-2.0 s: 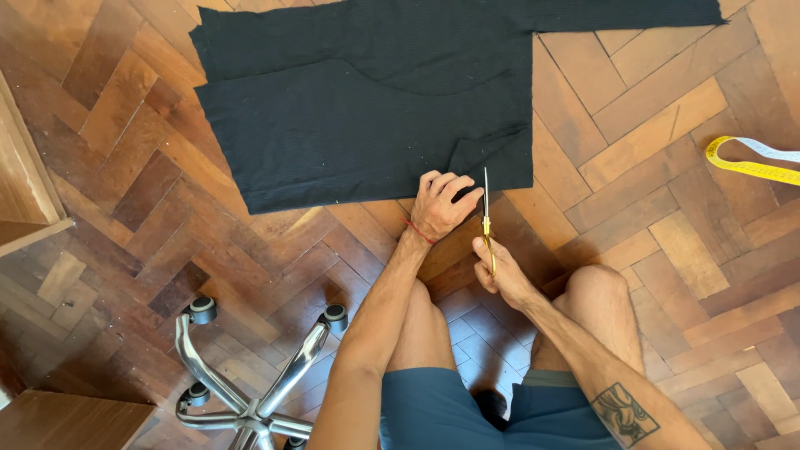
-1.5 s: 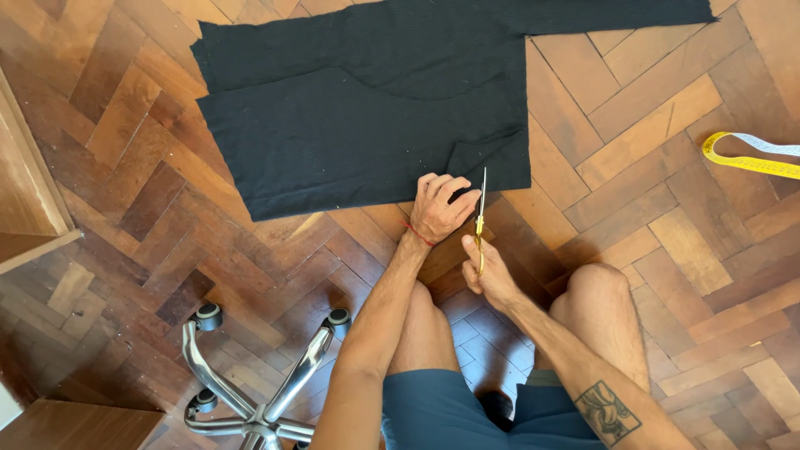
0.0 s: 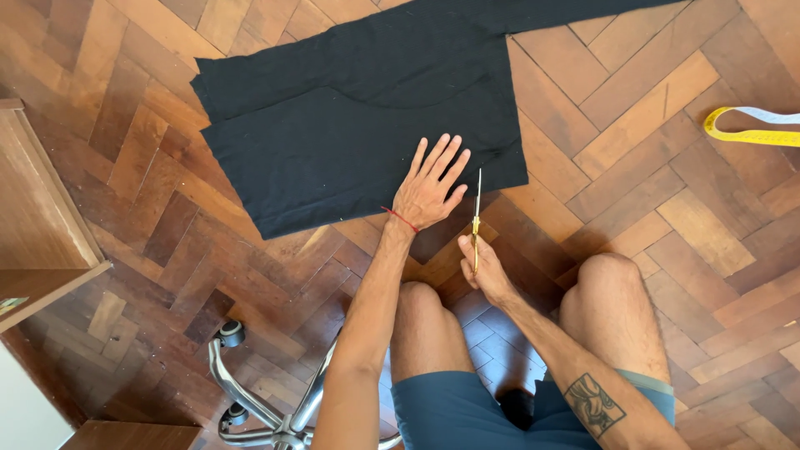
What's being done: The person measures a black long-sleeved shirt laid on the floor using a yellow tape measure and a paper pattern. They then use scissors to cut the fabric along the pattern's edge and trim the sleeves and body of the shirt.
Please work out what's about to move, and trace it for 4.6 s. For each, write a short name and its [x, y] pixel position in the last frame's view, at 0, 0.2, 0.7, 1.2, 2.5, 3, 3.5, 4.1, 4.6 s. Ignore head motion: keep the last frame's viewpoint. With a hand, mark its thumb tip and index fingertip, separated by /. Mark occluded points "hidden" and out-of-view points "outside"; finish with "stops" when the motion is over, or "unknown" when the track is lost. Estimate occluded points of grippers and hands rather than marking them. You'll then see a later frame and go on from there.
gold-handled scissors: [476, 222] [476, 222] [475, 220] [471, 216] [470, 204] [470, 205] [471, 213] [471, 238] [477, 243]
left hand: [465, 182]/[470, 151] [462, 178]/[468, 149] [459, 176]/[465, 146] [459, 175]/[462, 145] [448, 171]/[472, 154] [457, 175]/[467, 150] [461, 176]/[472, 151] [473, 185]/[479, 162] [480, 183]/[478, 176]
right hand: [464, 237]/[462, 252] [463, 235]/[462, 252] [462, 233]/[459, 249] [459, 226]/[455, 242] [460, 214]/[449, 227] [460, 214]/[447, 227] [466, 226]/[454, 238] [468, 246]/[455, 266] [474, 251]/[461, 272]

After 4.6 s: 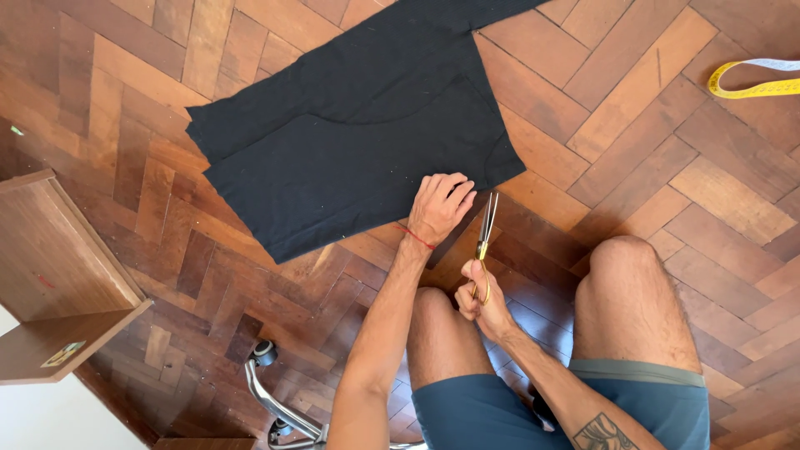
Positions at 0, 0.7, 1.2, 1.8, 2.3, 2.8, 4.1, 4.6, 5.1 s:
gold-handled scissors: [482, 247] [477, 227] [474, 230] [470, 210] [468, 206] [469, 204] [474, 197] [478, 195] [481, 194]
left hand: [476, 189]/[473, 182] [462, 182]/[467, 171] [463, 186]/[463, 180] [462, 186]/[462, 182] [457, 185]/[453, 162] [458, 187]/[454, 163] stops
right hand: [480, 257]/[470, 279] [474, 239]/[466, 259] [471, 244]/[464, 261] [461, 225]/[456, 241] [456, 217]/[446, 232] [457, 215]/[449, 228] [464, 208]/[448, 215] [466, 205]/[456, 218] [468, 202]/[460, 216]

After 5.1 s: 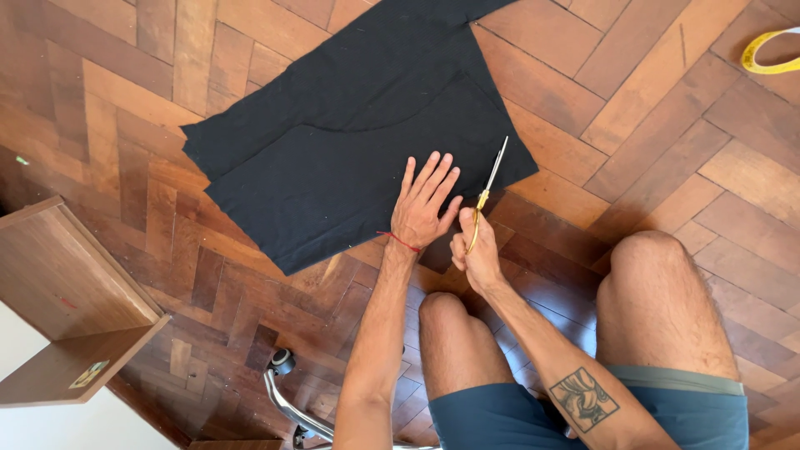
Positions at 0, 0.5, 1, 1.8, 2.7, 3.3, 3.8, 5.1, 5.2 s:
gold-handled scissors: [482, 198] [487, 187] [488, 183] [506, 171] [769, 109] [632, 171] [632, 168] [547, 160] [544, 158]
black shirt fabric: [366, 138] [368, 137] [366, 136] [356, 141] [365, 140] [362, 142] [362, 132] [338, 148] [335, 151]
small black fabric scrap: hidden hidden hidden [526, 159] [675, 130] stops
left hand: [460, 194]/[458, 167] [461, 194]/[460, 168] [461, 194]/[460, 168] [459, 198]/[458, 171] [477, 202]/[482, 181] [491, 188]/[489, 187] [452, 174]/[450, 171] [487, 129]/[490, 127] [486, 130]/[489, 128]
right hand: [470, 207]/[462, 221] [474, 200]/[466, 214] [473, 194]/[462, 207] [500, 179]/[484, 197] [722, 125]/[710, 132] [623, 189]/[611, 207] [623, 185]/[611, 205] [557, 174]/[554, 198] [553, 177]/[545, 190]

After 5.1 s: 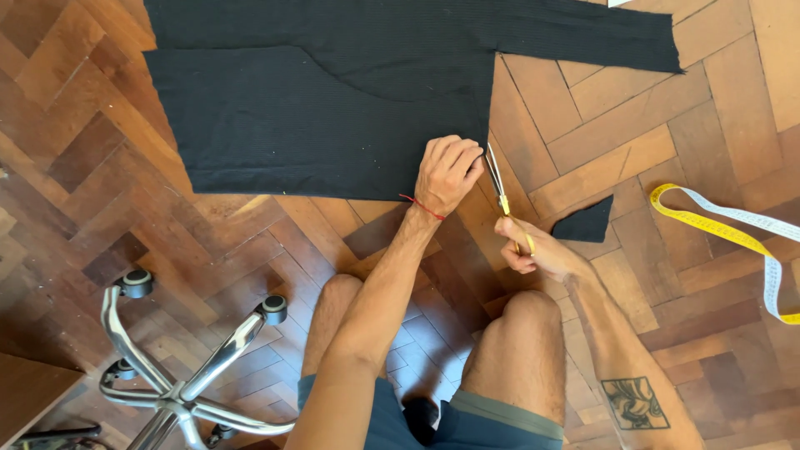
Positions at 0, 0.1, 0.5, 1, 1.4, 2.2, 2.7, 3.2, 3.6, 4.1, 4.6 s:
gold-handled scissors: [504, 202] [499, 201] [512, 212] [500, 194] [501, 192] [499, 186] [497, 180] [499, 171] [497, 162] [497, 159] [499, 149]
right hand: [508, 217]/[493, 236] [501, 218]/[486, 228] [517, 226]/[492, 234] [497, 212]/[491, 228] [496, 211]/[495, 228] [493, 207]/[493, 225] [490, 197]/[491, 216] [496, 185]/[492, 206] [492, 179]/[491, 200] [492, 176]/[491, 195] [492, 169]/[491, 188]

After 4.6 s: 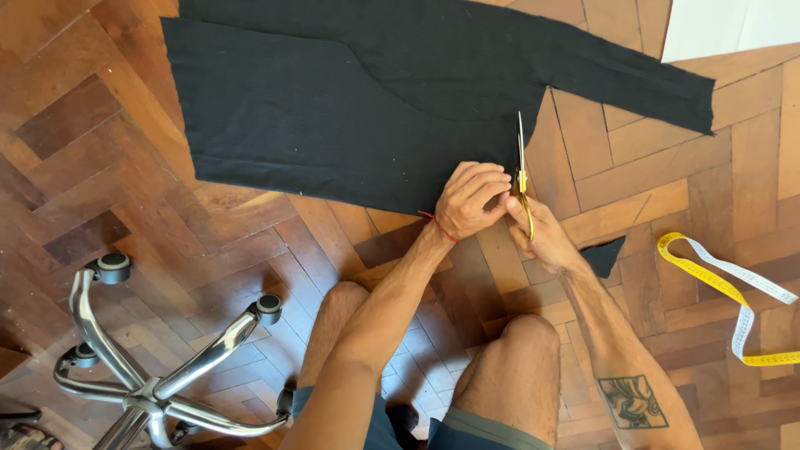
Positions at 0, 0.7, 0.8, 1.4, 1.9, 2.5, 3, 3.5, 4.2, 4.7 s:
gold-handled scissors: [522, 179] [523, 170] [522, 168] [520, 162] [592, 250] [608, 183] [581, 217] [576, 225] [468, 240] [464, 238]
black shirt fabric: [369, 103] [368, 105] [368, 104] [371, 102] [375, 98] [362, 117] [383, 85] [381, 70] [396, 103] [393, 111]
left hand: [507, 187]/[510, 186] [506, 187]/[508, 187] [505, 186]/[508, 188] [502, 183]/[506, 184] [412, 165]/[376, 130] [350, 171]/[312, 129] [348, 123]/[340, 62] [409, 154]/[403, 166] [438, 202]/[430, 191] [425, 195]/[427, 198]
right hand: [513, 197]/[508, 214] [516, 186]/[512, 206] [514, 184]/[511, 205] [510, 178]/[508, 200] [551, 263]/[576, 259] [570, 196]/[614, 169] [547, 226]/[577, 188] [552, 248]/[584, 256] [471, 254]/[460, 277] [463, 252]/[468, 275]

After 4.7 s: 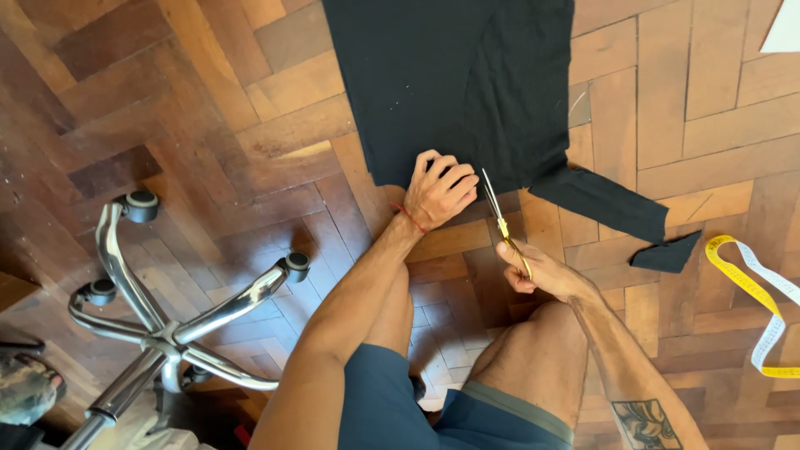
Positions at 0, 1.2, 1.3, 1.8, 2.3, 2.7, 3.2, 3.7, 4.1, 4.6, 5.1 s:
gold-handled scissors: [502, 226] [498, 213] [497, 211] [492, 200] [486, 194] [483, 191] [482, 179] [482, 173] [479, 165] [477, 152] [479, 130]
left hand: [475, 176]/[476, 179] [473, 189]/[473, 189] [474, 189]/[473, 189] [472, 189]/[472, 192] [465, 187]/[466, 190] [465, 190]/[464, 191] [461, 190]/[462, 191] [456, 191]/[459, 190] [446, 192]/[452, 189] [435, 189]/[443, 187] [435, 183]/[442, 187]
right hand: [501, 241]/[499, 265] [494, 235]/[503, 252] [495, 229]/[504, 248] [487, 220]/[497, 239] [478, 212]/[483, 231] [475, 206]/[472, 224] [479, 193]/[467, 214] [476, 187]/[463, 206] [471, 178]/[463, 202] [467, 165]/[465, 189] [474, 145]/[462, 174]

